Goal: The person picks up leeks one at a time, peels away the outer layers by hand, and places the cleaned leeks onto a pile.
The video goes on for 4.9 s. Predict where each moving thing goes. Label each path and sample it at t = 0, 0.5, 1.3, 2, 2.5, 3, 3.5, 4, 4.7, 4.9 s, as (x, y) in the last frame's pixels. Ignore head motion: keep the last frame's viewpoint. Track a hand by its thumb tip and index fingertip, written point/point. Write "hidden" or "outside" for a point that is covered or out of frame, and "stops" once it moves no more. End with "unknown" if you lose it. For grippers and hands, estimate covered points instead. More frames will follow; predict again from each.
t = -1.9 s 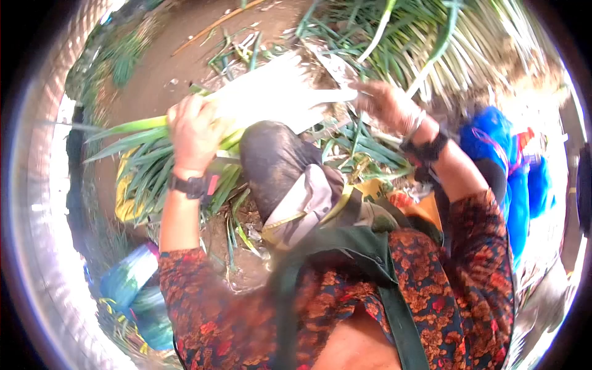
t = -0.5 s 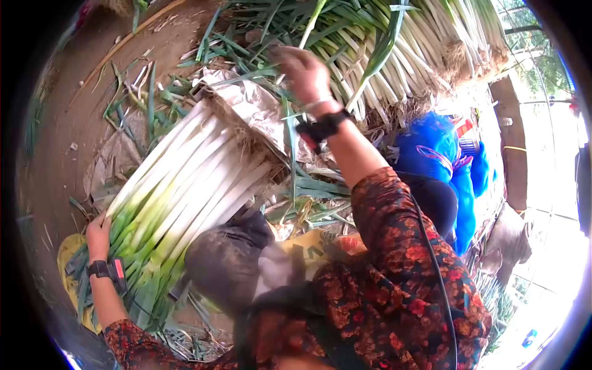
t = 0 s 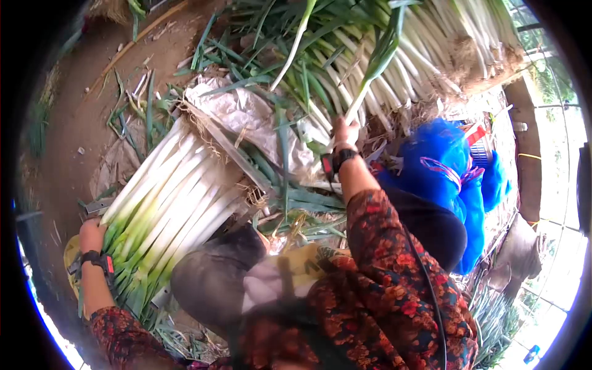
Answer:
leek with white stalk and green leaves: (365, 86) (172, 214) (165, 273) hidden hidden hidden hidden hidden hidden hidden
leek with white stalk and green leaves: hidden hidden hidden (465, 121) (395, 37) (367, 70) (132, 269) (135, 302) (171, 257) (165, 243)
left hand: (103, 224)/(99, 221) (139, 201)/(126, 189) (159, 287)/(145, 279) (212, 232)/(209, 203) (282, 175)/(283, 167) (285, 173)/(281, 168) (118, 217)/(139, 203) (119, 304)/(131, 314) (147, 290)/(142, 281) (139, 269)/(136, 264)
right hand: (338, 115)/(344, 118) (236, 247)/(230, 230) (225, 208)/(221, 200) (296, 197)/(297, 193) (422, 70)/(434, 63) (336, 127)/(340, 132) (260, 241)/(258, 228) (173, 247)/(164, 242) (223, 220)/(214, 204) (213, 218)/(199, 194)

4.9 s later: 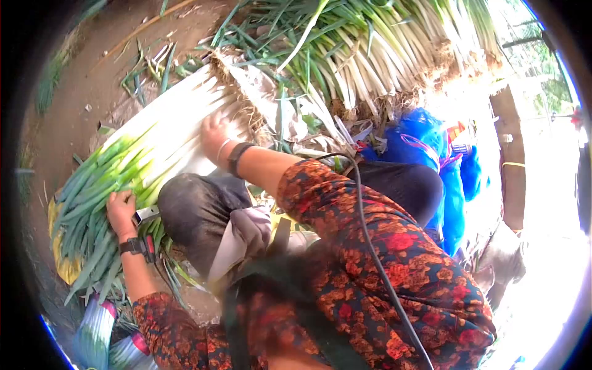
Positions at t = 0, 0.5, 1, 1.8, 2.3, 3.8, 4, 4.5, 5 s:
leek with white stalk and green leaves: hidden hidden (377, 34) (299, 60) (231, 92) (145, 126) hidden hidden hidden
leek with white stalk and green leaves: hidden hidden hidden hidden hidden hidden hidden (359, 43) (317, 67)
left hand: (130, 197)/(127, 192) (269, 105)/(276, 88) (312, 115)/(311, 104) (291, 86)/(285, 89) (244, 65)/(241, 75) (112, 136)/(113, 128) (272, 114)/(275, 107) (300, 124)/(300, 113) (291, 117)/(289, 107)
right hand: (215, 151)/(208, 127) (297, 152)/(296, 150) (387, 60)/(396, 55) (290, 113)/(291, 105) (293, 202)/(283, 182) (253, 122)/(248, 107) (327, 105)/(325, 106) (363, 88)/(367, 88) (303, 109)/(304, 113)

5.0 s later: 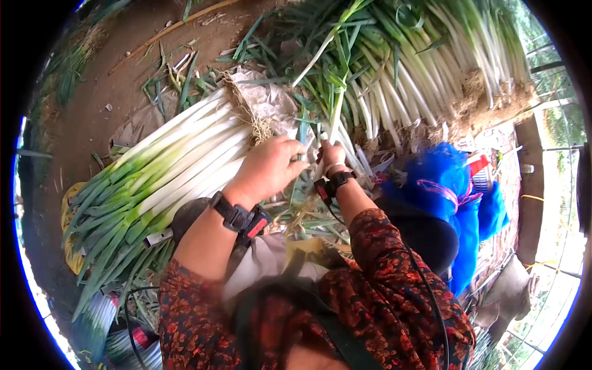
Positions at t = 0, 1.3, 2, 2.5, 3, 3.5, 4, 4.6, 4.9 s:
leek with white stalk and green leaves: (339, 95) (302, 158) (70, 208) (144, 148) (142, 147) (144, 145) (151, 141) (147, 139) (147, 139)
left hand: (302, 165)/(301, 152) (295, 219)/(289, 197) (49, 240)/(38, 225) (114, 180)/(111, 163) (105, 219)/(101, 204) (73, 184)/(73, 178) (87, 190)/(89, 184) (88, 193)/(87, 180) (101, 187)/(101, 176)
right hand: (322, 140)/(323, 144) (336, 246)/(341, 235) (143, 187)/(129, 172) (202, 112)/(201, 101) (203, 109)/(203, 96) (205, 108)/(202, 95) (207, 108)/(204, 94) (217, 109)/(218, 107) (202, 111)/(202, 97)

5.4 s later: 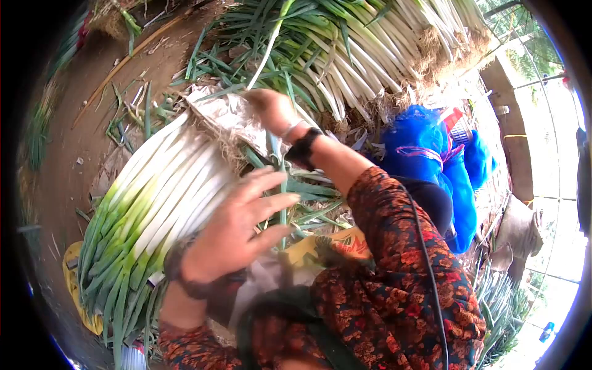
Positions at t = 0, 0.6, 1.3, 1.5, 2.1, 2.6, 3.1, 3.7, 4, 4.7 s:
leek with white stalk and green leaves: hidden (352, 49) (271, 103) (263, 96) (207, 194) (145, 266) (193, 297) (192, 282) (155, 308) (114, 198)
left hand: (286, 230)/(293, 198) (286, 163)/(284, 148) (270, 171)/(261, 166) (257, 157)/(249, 152) (239, 259)/(237, 253) (132, 334)/(133, 329) (190, 353)/(159, 345) (187, 331)/(172, 328) (153, 362)/(141, 359) (96, 250)/(82, 237)
right hand: (251, 105)/(246, 97) (370, 91)/(379, 85) (277, 130)/(276, 135) (263, 118)/(259, 125) (318, 284)/(303, 262) (287, 260)/(256, 262) (285, 276)/(249, 289) (304, 257)/(267, 261) (218, 247)/(194, 245) (163, 151)/(160, 139)

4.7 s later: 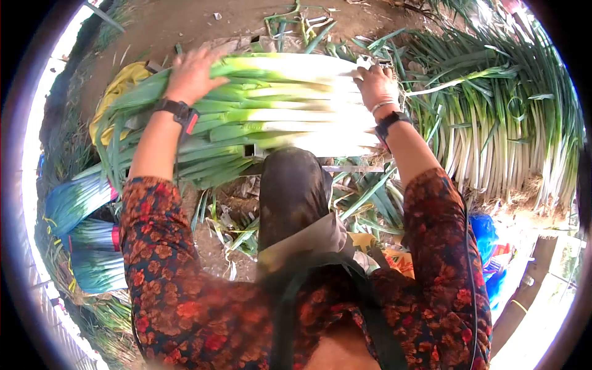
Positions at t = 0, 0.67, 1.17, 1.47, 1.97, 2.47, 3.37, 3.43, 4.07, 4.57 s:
leek with white stalk and green leaves: (259, 63) (274, 58) (271, 59) (271, 59) (271, 59) (271, 59) (271, 59) (271, 59) hidden hidden
pair of leeks: hidden hidden hidden (480, 142) (455, 116) (459, 143) (452, 174) (452, 163) (211, 104) (252, 128)
left hand: (218, 75)/(220, 52) (268, 54)/(272, 41) (439, 185)/(443, 173) (440, 177)/(440, 167) (439, 148)/(434, 143) (459, 143)/(459, 151) (460, 140)/(455, 139) (459, 129)/(456, 129) (171, 103)/(181, 97) (223, 131)/(229, 127)
right hand: (355, 80)/(359, 71) (367, 80)/(369, 73) (467, 164)/(468, 166) (473, 168)/(481, 168) (427, 148)/(423, 146) (457, 217)/(442, 210) (429, 323)/(435, 292) (433, 317)/(438, 293) (362, 130)/(353, 103) (353, 125)/(350, 105)

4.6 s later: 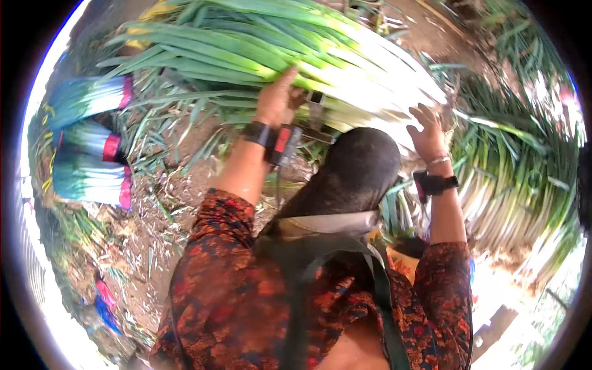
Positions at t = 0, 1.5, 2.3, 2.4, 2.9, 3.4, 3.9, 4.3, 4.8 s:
pair of leeks: (319, 81) (336, 84) hidden hidden hidden hidden hidden hidden hidden
pair of leeks: hidden hidden (472, 188) (472, 188) (479, 180) (477, 180) (466, 227) (469, 241) (427, 47)
left hand: (295, 69)/(296, 70) (294, 52)/(287, 44) (473, 186)/(476, 179) (473, 186)/(475, 180) (476, 181)/(479, 175) (483, 170)/(478, 168) (469, 218)/(451, 226) (480, 230)/(472, 231) (460, 40)/(465, 39)
right hand: (409, 124)/(413, 106) (403, 102)/(417, 92) (452, 205)/(451, 209) (451, 203)/(454, 211) (462, 200)/(464, 205) (443, 200)/(442, 206) (438, 272)/(427, 264) (415, 317)/(416, 309) (452, 219)/(466, 207)

